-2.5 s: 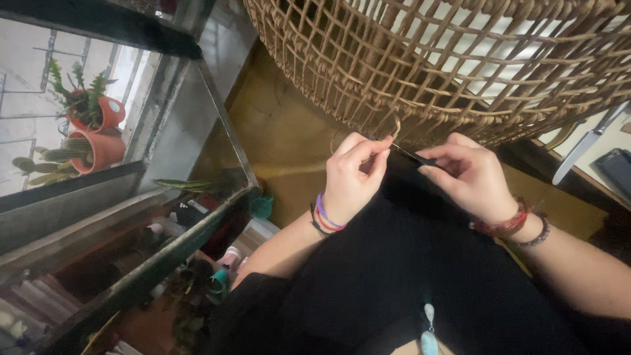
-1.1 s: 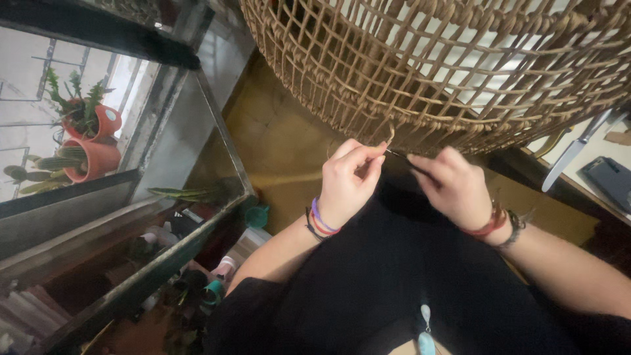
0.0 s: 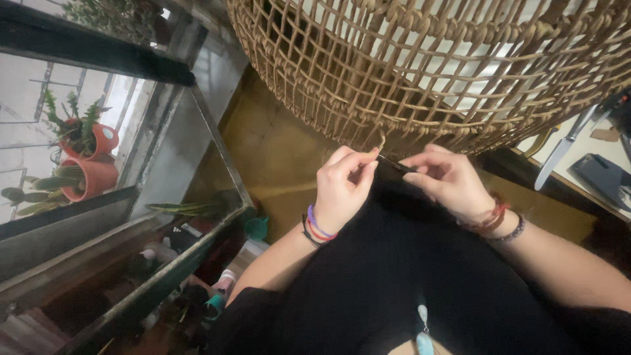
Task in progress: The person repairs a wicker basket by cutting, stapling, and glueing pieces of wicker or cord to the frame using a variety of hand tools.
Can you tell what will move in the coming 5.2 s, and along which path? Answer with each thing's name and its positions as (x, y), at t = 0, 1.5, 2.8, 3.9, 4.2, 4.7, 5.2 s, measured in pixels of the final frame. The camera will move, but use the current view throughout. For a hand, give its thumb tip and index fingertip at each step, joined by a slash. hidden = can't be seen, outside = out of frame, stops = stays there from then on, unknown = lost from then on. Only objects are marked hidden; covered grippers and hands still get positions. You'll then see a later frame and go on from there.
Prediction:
black tweezers: (395, 164) (394, 160) (488, 169) outside (598, 158) (607, 165) (607, 165)
gray stapler: (601, 178) (601, 178) (601, 178) (607, 185) (595, 193) (542, 197) (440, 187)
left hand: (374, 163)/(377, 158) (380, 165)/(381, 158) (408, 158)/(391, 155) (577, 182)/(615, 167) (565, 200)/(595, 172) (543, 226)/(556, 181) (385, 170)/(388, 170)
right hand: (406, 178)/(404, 164) (418, 181)/(408, 168) (512, 190)/(510, 177) outside (620, 176)/(617, 166) (555, 203)/(559, 161) (442, 204)/(435, 181)

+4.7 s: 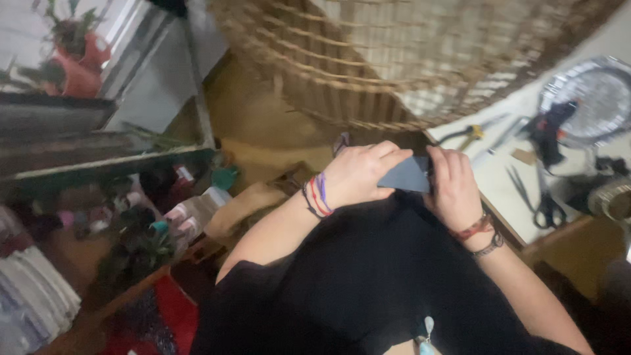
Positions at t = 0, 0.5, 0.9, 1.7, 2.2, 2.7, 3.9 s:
gray stapler: (407, 176) (335, 149) (307, 136) (304, 136) (313, 138) (324, 143) (478, 197)
loose wicker strand: hidden (272, 88) (256, 84) (259, 84) (260, 80) (270, 91) (294, 108)
left hand: (389, 195)/(405, 155) (263, 105)/(270, 108) (235, 96)/(242, 106) (237, 94)/(243, 104) (237, 92)/(243, 100) (253, 103)/(260, 97) (502, 206)/(492, 182)
right hand: (430, 192)/(430, 147) (328, 164)/(329, 141) (294, 147)/(302, 131) (283, 147)/(298, 126) (297, 141)/(309, 136) (303, 151)/(315, 131) (473, 212)/(504, 205)

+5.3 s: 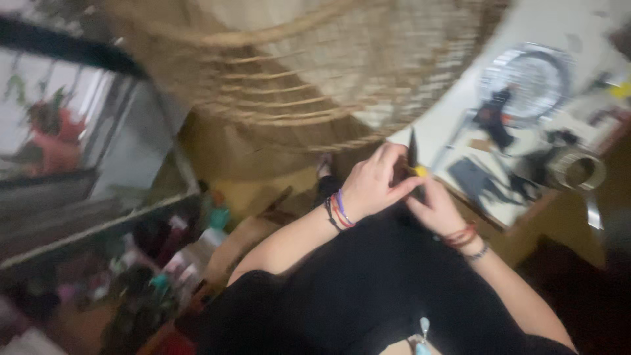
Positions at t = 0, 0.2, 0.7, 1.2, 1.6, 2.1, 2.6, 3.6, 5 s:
yellow-handled pliers: (416, 166) (361, 185) (295, 167) (277, 164) (282, 167) (304, 161) (353, 177) (434, 129) (425, 130)
small brown paper piece: (480, 145) (480, 145) (480, 145) (480, 145) (480, 145) (480, 145) (480, 145) (480, 145) (464, 149)
loose wicker strand: hidden hidden (242, 135) (240, 134) (241, 136) (261, 135) (269, 139) hidden hidden
left hand: (420, 182)/(404, 156) (283, 164)/(280, 161) (218, 149)/(223, 153) (212, 149)/(213, 147) (209, 148)/(212, 150) (239, 150)/(249, 148) (263, 153)/(266, 159) (438, 139)/(437, 117) (454, 158)/(465, 148)
right hand: (409, 198)/(402, 188) (356, 198)/(352, 182) (294, 183)/(287, 162) (272, 181)/(262, 162) (280, 182)/(273, 162) (309, 176)/(312, 165) (355, 195)/(359, 188) (489, 160)/(490, 149) (475, 146)/(476, 144)

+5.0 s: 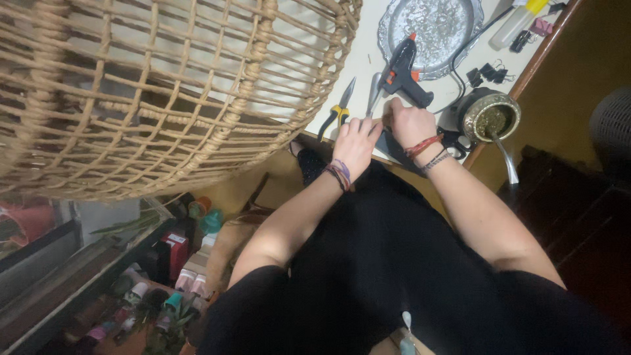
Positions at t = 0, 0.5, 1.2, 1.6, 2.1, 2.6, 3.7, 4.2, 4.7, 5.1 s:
hot glue gun: (404, 74) (404, 74) (404, 74) (397, 66) (419, 57) (409, 134) (393, 169) (388, 170) (388, 163) (386, 160)
small brown paper piece: (386, 118) (405, 140) (374, 175) (349, 171) (328, 173) (310, 188) (306, 199) (306, 196) (312, 196) (314, 197)
left hand: (372, 138)/(380, 124) (399, 151)/(395, 150) (370, 184)/(376, 195) (342, 177)/(350, 183) (317, 177)/(328, 181) (295, 193)/(299, 206) (293, 205)/(295, 218) (294, 201)/(296, 215) (299, 201)/(300, 214) (302, 202)/(303, 215)
right hand: (395, 114)/(396, 111) (410, 146)/(413, 132) (375, 172)/(391, 183) (400, 97)/(409, 77) (418, 74)/(432, 71) (393, 158)/(419, 137) (403, 179)/(419, 178) (404, 177)/(429, 187) (403, 172)/(425, 171) (402, 166)/(418, 162)

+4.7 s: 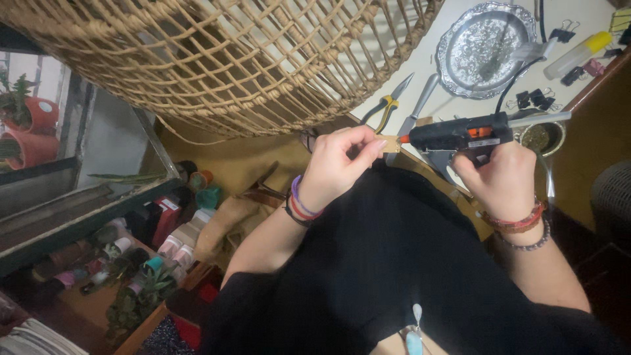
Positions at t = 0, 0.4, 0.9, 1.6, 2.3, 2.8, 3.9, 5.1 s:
hot glue gun: (461, 135) (462, 130) (460, 69) (457, 87) stops
small brown paper piece: (389, 144) (394, 144) (364, 133) (195, 148) (185, 131) (177, 134) stops
left hand: (381, 143)/(374, 158) (386, 143)/(379, 159) (355, 132)/(360, 131) (185, 152)/(192, 149) (175, 133)/(186, 129) (166, 131)/(181, 126) (170, 133)/(185, 125) (153, 120)/(186, 121)
right hand: (461, 155)/(484, 158) (462, 149)/(479, 147) (474, 88)/(481, 63) (220, 177)/(209, 148) (181, 161)/(180, 166) (185, 161)/(187, 163) (194, 159)/(196, 160) (192, 156)/(193, 158)

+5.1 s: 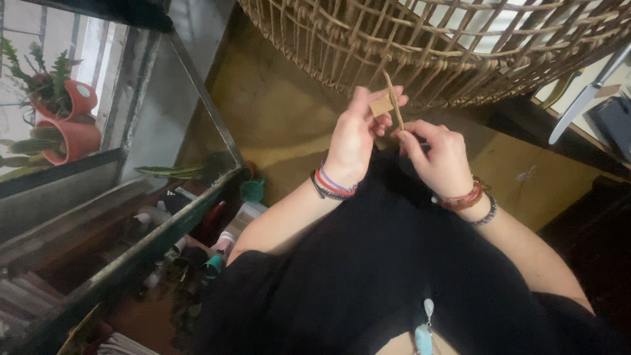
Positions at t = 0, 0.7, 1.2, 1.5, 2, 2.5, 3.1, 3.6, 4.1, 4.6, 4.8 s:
black tweezers: hidden hidden outside outside outside outside (541, 135) (447, 145) (405, 124) (407, 150) (418, 148)
small brown paper piece: (382, 105) (379, 106) (361, 100) (361, 100) (361, 100) (361, 100) (361, 100) (361, 100) (362, 117) (385, 113) (375, 113)
loose wicker strand: (393, 101) (392, 102) (372, 92) (372, 92) (372, 92) (372, 92) (372, 92) (372, 92) (372, 98) (375, 103) (370, 101)
left hand: (364, 87)/(398, 88) (343, 96)/(358, 97) (475, 154)/(474, 150) (579, 142)/(575, 138) outside outside outside (370, 139)/(364, 143) (366, 107)/(380, 104) (379, 110)/(376, 104) (384, 113)/(376, 112)
right hand: (402, 134)/(399, 136) (399, 135)/(393, 141) (446, 158)/(451, 137) (559, 172)/(561, 159) outside outside (622, 161)/(627, 144) (424, 161)/(424, 149) (361, 139)/(363, 125) (372, 148)/(376, 152) (366, 154)/(370, 154)

